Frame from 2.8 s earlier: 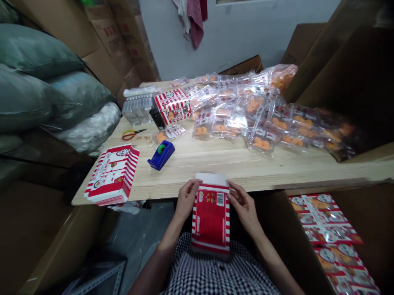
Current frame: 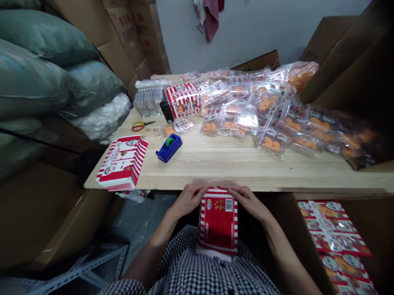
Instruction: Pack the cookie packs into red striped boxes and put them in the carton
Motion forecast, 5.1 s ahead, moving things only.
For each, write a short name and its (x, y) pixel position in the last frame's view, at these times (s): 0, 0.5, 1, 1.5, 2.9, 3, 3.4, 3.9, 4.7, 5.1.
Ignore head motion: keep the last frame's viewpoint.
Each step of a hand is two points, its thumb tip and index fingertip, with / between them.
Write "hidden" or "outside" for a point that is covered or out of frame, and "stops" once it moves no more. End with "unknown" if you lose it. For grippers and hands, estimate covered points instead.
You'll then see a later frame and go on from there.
red striped box: (219, 221) (219, 222) (219, 221) (227, 185) (217, 199) (215, 199) (222, 167) (218, 166) (224, 161) (218, 167)
clear cookie pack: (176, 128) (176, 128) (176, 128) (176, 128) (176, 128) (176, 128) (173, 129) (181, 112) (196, 185) (162, 177)
left hand: (209, 191)/(216, 186) (195, 181)/(198, 170) (164, 150)/(162, 154) unknown
right hand: (229, 191)/(220, 187) (225, 195)/(221, 192) (232, 195)/(228, 192) (251, 172)/(251, 164) (228, 168)/(227, 167) (230, 167)/(229, 166) (245, 162)/(246, 160) (239, 163)/(244, 157) (217, 179)/(214, 167) (221, 186)/(209, 155)

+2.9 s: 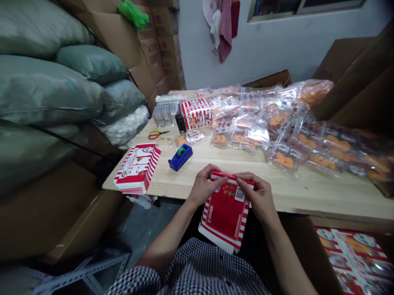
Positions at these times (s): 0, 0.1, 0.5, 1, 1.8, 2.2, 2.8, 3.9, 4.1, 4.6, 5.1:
red striped box: (225, 211) (223, 210) (231, 179) (227, 178) (233, 173) (227, 179) (226, 182) (226, 184) (221, 186) (227, 178) (221, 175)
clear cookie pack: (188, 138) (188, 138) (186, 138) (195, 123) (205, 194) (173, 183) (186, 193) (198, 184) (196, 186) hidden hidden
left hand: (228, 178)/(222, 175) (227, 176)/(223, 172) (202, 141)/(199, 133) (201, 128)/(200, 125) (184, 183)/(189, 178) (164, 186)/(162, 180) (182, 191)/(183, 189) (196, 181)/(195, 181) (202, 184)/(201, 185) (208, 171)/(204, 159) (214, 175)/(217, 166)
right hand: (238, 180)/(237, 179) (240, 179)/(239, 178) (255, 175)/(257, 174) (249, 176)/(254, 171) (226, 190)/(223, 178) (229, 198)/(218, 165) (226, 198)/(215, 167) (220, 198)/(214, 169) (217, 200)/(211, 171) (214, 182)/(223, 152) (238, 171)/(237, 166)

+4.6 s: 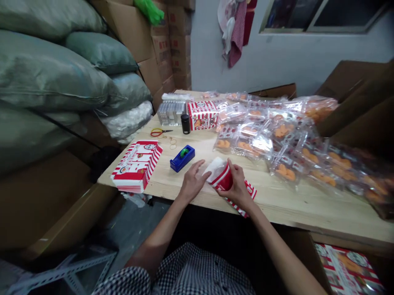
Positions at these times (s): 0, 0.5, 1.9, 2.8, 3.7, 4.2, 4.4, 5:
red striped box: (231, 186) (228, 183) (226, 199) (221, 248) stops
left hand: (213, 176)/(209, 163) (222, 182)/(224, 173) (215, 178)/(218, 181) (212, 215)/(218, 212) (219, 215)/(225, 212) (218, 212)/(224, 212) (213, 219)/(223, 213) (220, 216)/(218, 217)
right hand: (218, 188)/(230, 159) (246, 180)/(244, 174) (250, 182)/(240, 176) (241, 222)/(232, 217) (233, 219)/(226, 211) (230, 216)/(225, 213) (234, 219)/(224, 212) (234, 221)/(224, 214)

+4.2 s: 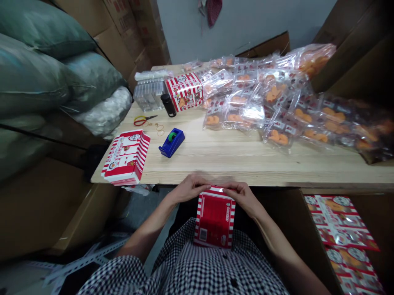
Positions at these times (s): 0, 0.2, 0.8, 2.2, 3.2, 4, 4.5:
red striped box: (215, 217) (214, 219) (213, 219) (212, 216) (219, 185) (224, 165) (225, 166)
left hand: (211, 188)/(217, 187) (206, 195)/(215, 188) (212, 192)/(211, 193) (188, 168)/(189, 160) unknown
right hand: (223, 190)/(218, 187) (226, 192)/(217, 187) (226, 193)/(216, 189) (221, 193)/(216, 189) (240, 168)/(239, 159) (229, 172)/(231, 155) (231, 171)/(224, 160)

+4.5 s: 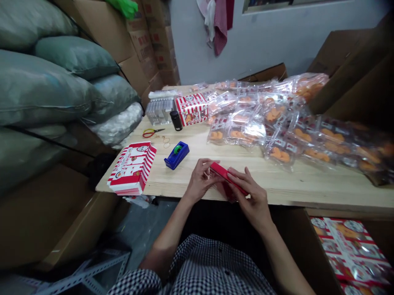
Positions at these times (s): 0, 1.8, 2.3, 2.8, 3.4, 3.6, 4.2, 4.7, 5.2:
red striped box: (228, 181) outside outside stops
red striped box: (132, 165) hidden hidden (219, 172) (231, 196) (233, 196) (226, 210) (223, 217) (221, 226)
right hand: (233, 185)/(227, 175) outside unknown

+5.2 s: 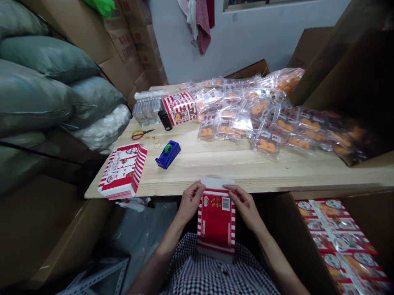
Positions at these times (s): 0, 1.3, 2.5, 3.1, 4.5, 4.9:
red striped box: (216, 219) (214, 222) (216, 222) (216, 225) (217, 227) (216, 221)
left hand: (205, 188)/(205, 195) (204, 184)/(205, 180) (206, 190)/(209, 180) (205, 194)/(211, 189) (210, 196)/(216, 191) (210, 188)/(215, 188)
right hand: (230, 193)/(226, 186) (222, 184)/(221, 182) (230, 188)/(225, 179) (233, 195)/(225, 187) (228, 196)/(222, 193) (223, 188)/(217, 187)

